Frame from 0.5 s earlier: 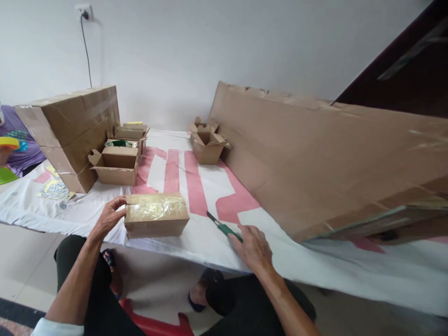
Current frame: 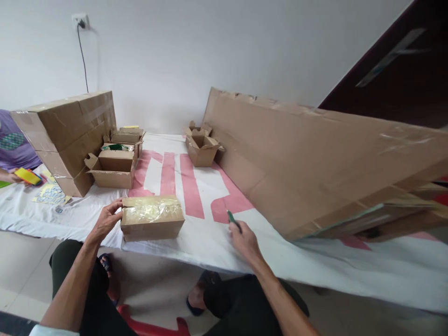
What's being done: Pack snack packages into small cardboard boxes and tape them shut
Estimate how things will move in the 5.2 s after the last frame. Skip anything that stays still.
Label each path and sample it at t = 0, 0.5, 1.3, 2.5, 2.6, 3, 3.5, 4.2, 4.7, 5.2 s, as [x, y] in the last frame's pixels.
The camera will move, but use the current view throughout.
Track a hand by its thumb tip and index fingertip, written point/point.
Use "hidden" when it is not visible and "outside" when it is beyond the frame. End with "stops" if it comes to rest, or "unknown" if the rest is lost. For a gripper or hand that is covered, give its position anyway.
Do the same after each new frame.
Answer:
green utility knife: [234, 222] [164, 198] hidden [216, 193] [228, 191] [219, 223] [226, 229] stops
left hand: [131, 211]/[131, 209] [130, 213]/[133, 208] [132, 218]/[136, 210] [131, 210]/[132, 204] [130, 210]/[132, 203] [132, 216]/[131, 196] [133, 227]/[129, 191] [143, 218]/[135, 203] [121, 207]/[124, 190] [135, 233]/[128, 202]
right hand: [228, 220]/[229, 227] [167, 203]/[163, 203] unknown

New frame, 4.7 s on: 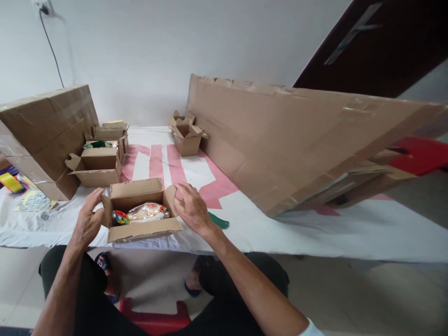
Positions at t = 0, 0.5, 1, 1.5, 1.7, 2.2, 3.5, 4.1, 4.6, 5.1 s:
small cardboard box with taped flaps: [141, 213] [143, 218] [143, 219] [143, 217] [145, 219] [145, 219] [143, 223] stops
red and clear snack package: [142, 214] [142, 214] [129, 220] [126, 219] [125, 219] [142, 188] [146, 189] [139, 174] [122, 156] [127, 164]
left hand: [106, 209]/[108, 190] [123, 233]/[114, 202] [131, 240]/[116, 203] [132, 240]/[116, 205] [134, 239]/[117, 204] [122, 218]/[112, 198] [125, 180]/[135, 180] [110, 173]/[111, 166] [107, 170]/[101, 162] [115, 179]/[116, 179]
right hand: [177, 199]/[170, 184] [173, 208]/[165, 206] [139, 217]/[141, 216] unknown

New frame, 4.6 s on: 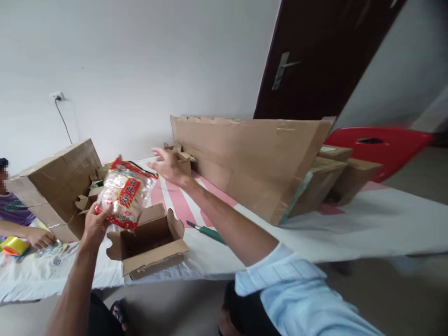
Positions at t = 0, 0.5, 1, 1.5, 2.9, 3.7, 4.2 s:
red and clear snack package: [125, 193] [132, 198] [134, 198] [135, 196] [134, 191] [108, 163] [87, 209]
left hand: [115, 205]/[110, 199] [123, 212]/[123, 212] [127, 213]/[128, 211] [128, 209]/[128, 208] [128, 205]/[128, 204] [105, 189]/[101, 183] [90, 226]/[86, 220]
right hand: [143, 173]/[145, 163] [143, 195]/[141, 203] [145, 198]/[146, 203] [148, 197]/[144, 200] [147, 194]/[144, 194] [127, 177]/[122, 169] [115, 221]/[107, 206]

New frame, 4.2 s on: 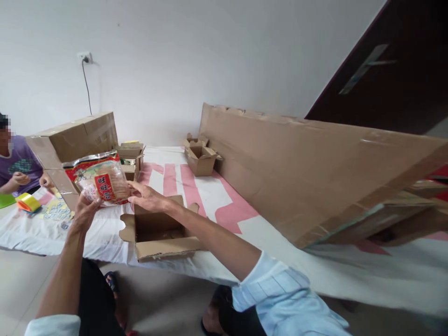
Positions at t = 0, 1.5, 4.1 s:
small cardboard box with taped flaps: [164, 231] [179, 232] [172, 249]
red and clear snack package: [100, 181] [114, 198] [125, 169]
left hand: [102, 199]/[97, 191] [114, 209]/[99, 199] [131, 179]/[117, 166]
right hand: [128, 199]/[121, 183] [205, 229]/[205, 229] [220, 235]/[207, 238]

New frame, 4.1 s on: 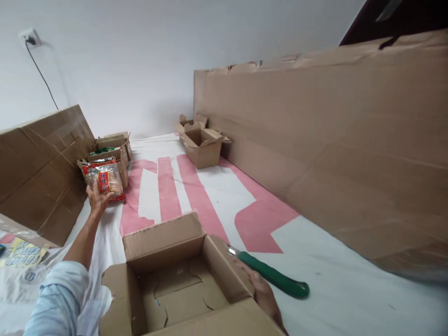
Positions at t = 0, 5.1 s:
small cardboard box with taped flaps: [178, 285] [124, 304]
red and clear snack package: [104, 180] [91, 208]
left hand: [113, 193]/[94, 178] [85, 289]/[94, 273]
right hand: [245, 267]/[225, 265] outside/[170, 321]

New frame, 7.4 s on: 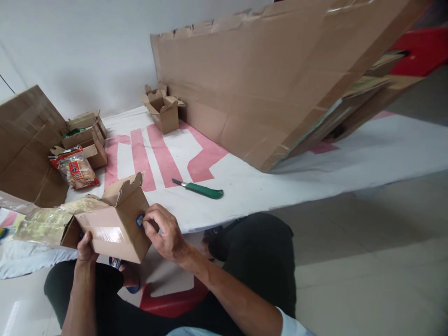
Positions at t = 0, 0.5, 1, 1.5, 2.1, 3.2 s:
small cardboard box with taped flaps: [115, 223] [116, 224] [116, 205] [124, 198] [120, 203] [120, 203]
small blue and white sticker: [141, 220] [143, 219] [155, 210] [155, 222] [139, 250] [133, 267]
left hand: [91, 231]/[93, 223] [90, 229]/[92, 223] [93, 225]/[92, 217] [120, 232]/[112, 231] [138, 258]/[141, 253] [125, 276]/[134, 274]
right hand: [147, 220]/[145, 228] [153, 215]/[152, 221] [161, 208]/[159, 210] [164, 221]/[161, 227] [147, 245]/[145, 254] [145, 235]/[151, 240]

